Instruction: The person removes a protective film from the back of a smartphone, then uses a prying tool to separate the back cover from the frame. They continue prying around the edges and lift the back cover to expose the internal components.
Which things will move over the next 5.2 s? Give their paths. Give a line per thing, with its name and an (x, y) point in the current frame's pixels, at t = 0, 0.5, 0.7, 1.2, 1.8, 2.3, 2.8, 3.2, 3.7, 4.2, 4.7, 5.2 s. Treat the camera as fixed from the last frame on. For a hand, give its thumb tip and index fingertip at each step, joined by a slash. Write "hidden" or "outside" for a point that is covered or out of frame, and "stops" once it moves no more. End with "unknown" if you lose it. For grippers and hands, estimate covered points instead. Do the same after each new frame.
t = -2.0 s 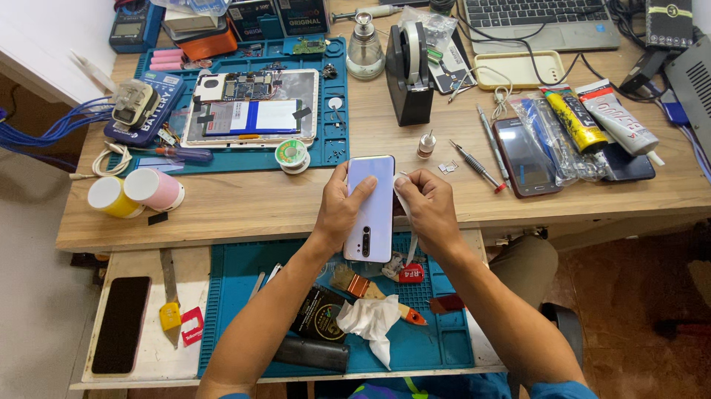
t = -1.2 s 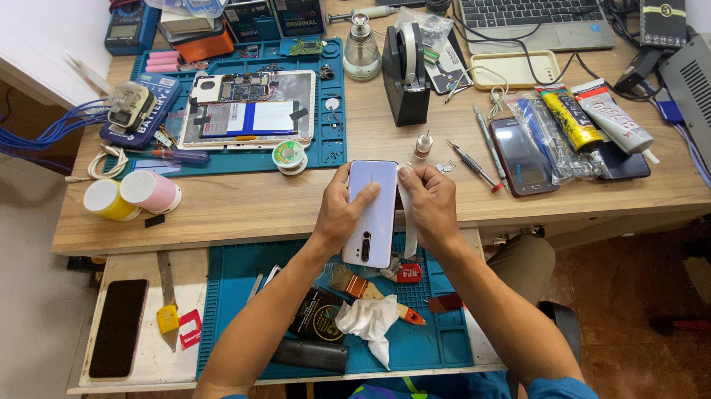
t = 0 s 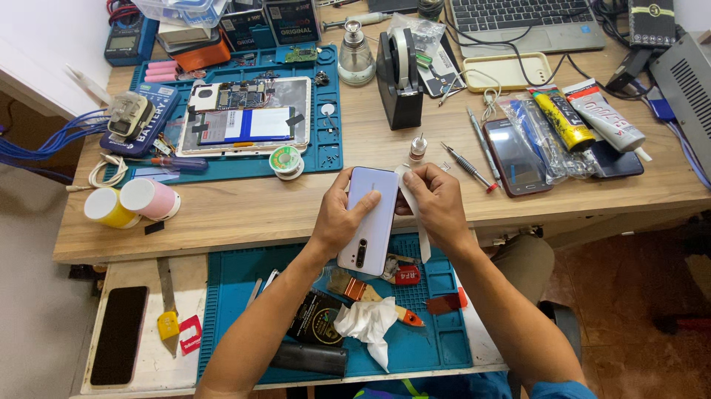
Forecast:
thin flat metal prying tool: (419, 217) (420, 218) (422, 218) (419, 232) (426, 233) (426, 242) (427, 243) (415, 243) (412, 250) stops
right hand: (406, 172)/(403, 181) (404, 171)/(402, 181) (404, 170)/(402, 181) (402, 175)/(399, 186) (403, 176)/(400, 190) (397, 187)/(397, 197) (397, 186)/(392, 198) (396, 190)/(396, 201) (397, 195)/(394, 206) (393, 191)/(392, 205) (396, 187)/(395, 201) (389, 195)/(393, 210)

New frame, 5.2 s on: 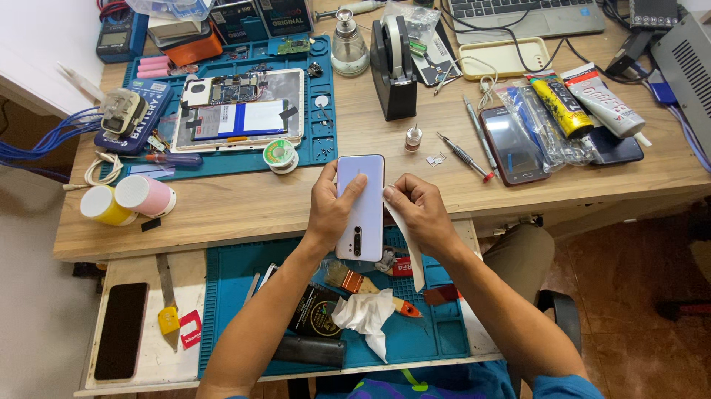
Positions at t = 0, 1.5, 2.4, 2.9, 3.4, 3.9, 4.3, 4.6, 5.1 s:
thin flat metal prying tool: (408, 241) (400, 237) (410, 236) (408, 246) (407, 253) (409, 253) (410, 242) (413, 224) (416, 216)
left hand: (367, 176)/(357, 163) (369, 175)/(359, 160) (371, 180)/(360, 164) (367, 177)/(357, 164) (363, 175)/(353, 163) (363, 173)/(355, 162) (374, 181)/(364, 163) (379, 191)/(371, 167) (381, 191)/(373, 166)
right hand: (382, 187)/(387, 201) (387, 179)/(386, 197) (384, 189)/(388, 196) (382, 200)/(384, 208) (377, 209)/(381, 217) (379, 214)/(382, 220) (389, 191)/(390, 200) (401, 174)/(402, 183) (407, 170)/(404, 184)

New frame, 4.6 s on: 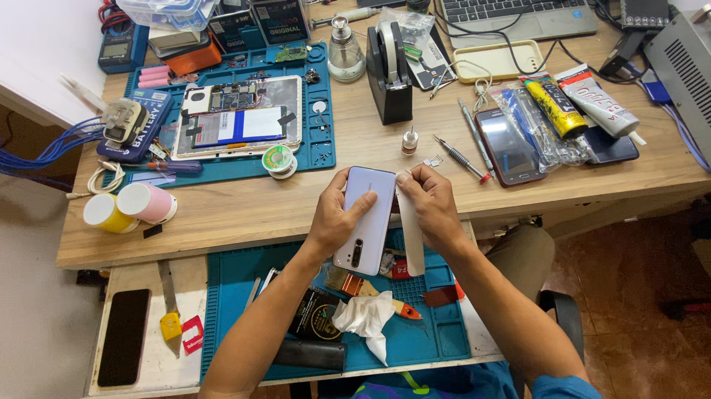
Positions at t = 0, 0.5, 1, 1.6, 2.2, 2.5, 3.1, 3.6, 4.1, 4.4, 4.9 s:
lavender smartphone: (366, 221) (367, 221) (370, 226) (372, 228) (371, 230) (371, 229) (376, 209) (376, 213) (374, 215) (376, 214) (378, 190)
thin flat metal prying tool: (411, 226) (414, 218) (430, 233) (428, 231) (427, 230) (428, 230) (415, 231) (422, 231) (422, 232) (422, 229) (420, 205)
left hand: (376, 194)/(368, 171) (378, 194)/(370, 169) (388, 207)/(383, 176) (399, 231)/(389, 179) (394, 235)/(375, 176) (399, 235)/(376, 176) (383, 234)/(379, 166) (371, 238)/(374, 184) (371, 240)/(371, 184) (376, 243)/(372, 186) (397, 218)/(362, 170)
right hand: (398, 176)/(399, 185) (403, 172)/(401, 186) (402, 177)/(404, 189) (406, 185)/(401, 186) (404, 188)/(398, 188) (406, 187)/(400, 183) (402, 184)/(404, 186) (402, 180)/(406, 183) (401, 180)/(399, 183) (404, 178)/(400, 182) (418, 172)/(413, 168)

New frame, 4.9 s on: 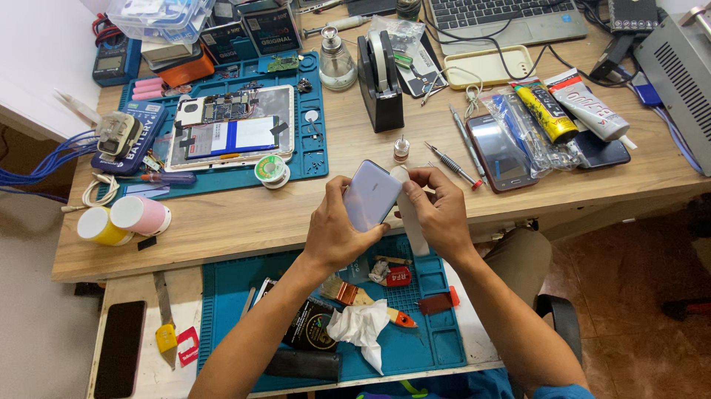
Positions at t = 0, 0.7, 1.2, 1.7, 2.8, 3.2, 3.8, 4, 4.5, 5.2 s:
lavender smartphone: (368, 199) (352, 188) (350, 187) (349, 187) (363, 202) (375, 224) (391, 231) (391, 232) (397, 229) (396, 230)
thin flat metal prying tool: (410, 214) (373, 172) (370, 170) (370, 167) (399, 211) (416, 240) (426, 248) (420, 242) (427, 244) (422, 233)
left hand: (388, 228)/(352, 180) (386, 200)/(337, 154) (378, 196)/(341, 160) (375, 192)/(332, 166) (382, 200)/(346, 167) (399, 230)/(362, 212) (404, 237)/(379, 224) (404, 236)/(375, 225) (407, 237)/(391, 223) (405, 239)/(390, 224)
right hand: (407, 182)/(403, 178) (373, 167)/(367, 161) (371, 167)/(365, 166) (375, 163)/(371, 160) (387, 183)/(384, 175) (403, 216)/(404, 211) (413, 224)/(416, 224) (410, 226)/(412, 226) (417, 221)/(415, 223) (417, 225)/(415, 230)

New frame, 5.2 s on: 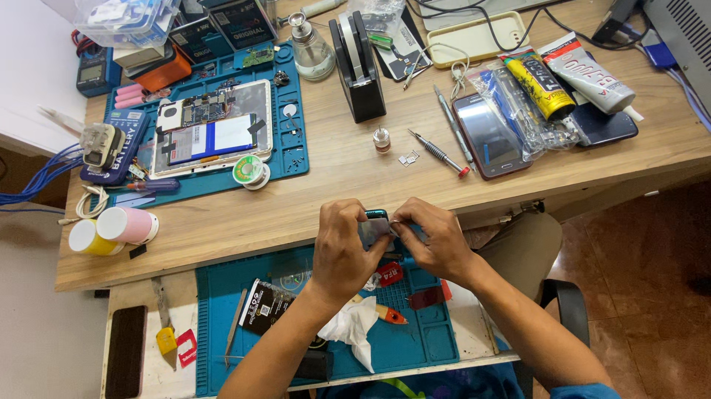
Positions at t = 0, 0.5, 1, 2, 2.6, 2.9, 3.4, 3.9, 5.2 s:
lavender smartphone: (373, 227) (368, 232) (360, 238) (354, 251) (360, 253) (358, 256) (362, 259) (362, 260) (374, 256)
thin flat metal prying tool: (400, 229) (397, 230) (395, 239) (381, 257) (387, 259) (384, 260) (380, 262) (375, 262) (399, 251)
left hand: (385, 236)/(364, 223) (388, 231)/(357, 228) (375, 225)/(357, 234) (359, 247)/(337, 259) (368, 253)/(345, 263) (367, 256)/(346, 265) (375, 261)/(357, 268) (374, 262)/(358, 270) (378, 272)/(357, 277)
right hand: (395, 221)/(392, 227) (391, 229)/(390, 231) (385, 240)/(388, 243) (384, 258)/(384, 257) (387, 259)/(384, 260) (387, 261)/(381, 261) (389, 264)/(378, 261) (385, 270)/(372, 270) (417, 258)/(412, 262)

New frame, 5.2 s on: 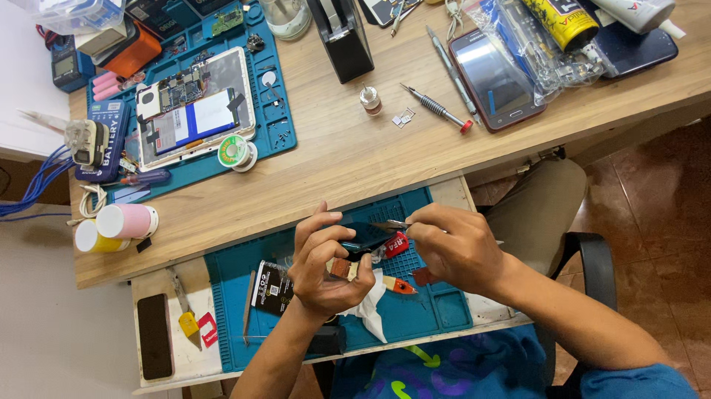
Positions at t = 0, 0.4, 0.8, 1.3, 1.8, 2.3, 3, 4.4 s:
lavender smartphone: (364, 236) (352, 232) (343, 235) (343, 233) (351, 228) (339, 217) (342, 225) (340, 234)
thin flat metal prying tool: (394, 225) (382, 219) (364, 220) (365, 217) (384, 214) (382, 211) (379, 211) (370, 224)
left hand: (369, 253)/(348, 260) (347, 239)/(324, 244) (348, 242)/(322, 244) (346, 242)/(324, 240) (340, 232)/(318, 233) (313, 214)/(295, 218) (326, 223)/(307, 237) (343, 270)/(342, 205)
right hand: (415, 231)/(408, 236) (388, 240)/(383, 232) (370, 237)/(370, 234) (370, 234)/(367, 230) (387, 237)/(388, 227) (383, 232)/(386, 223) (382, 229)/(382, 221) (344, 265)/(338, 191)

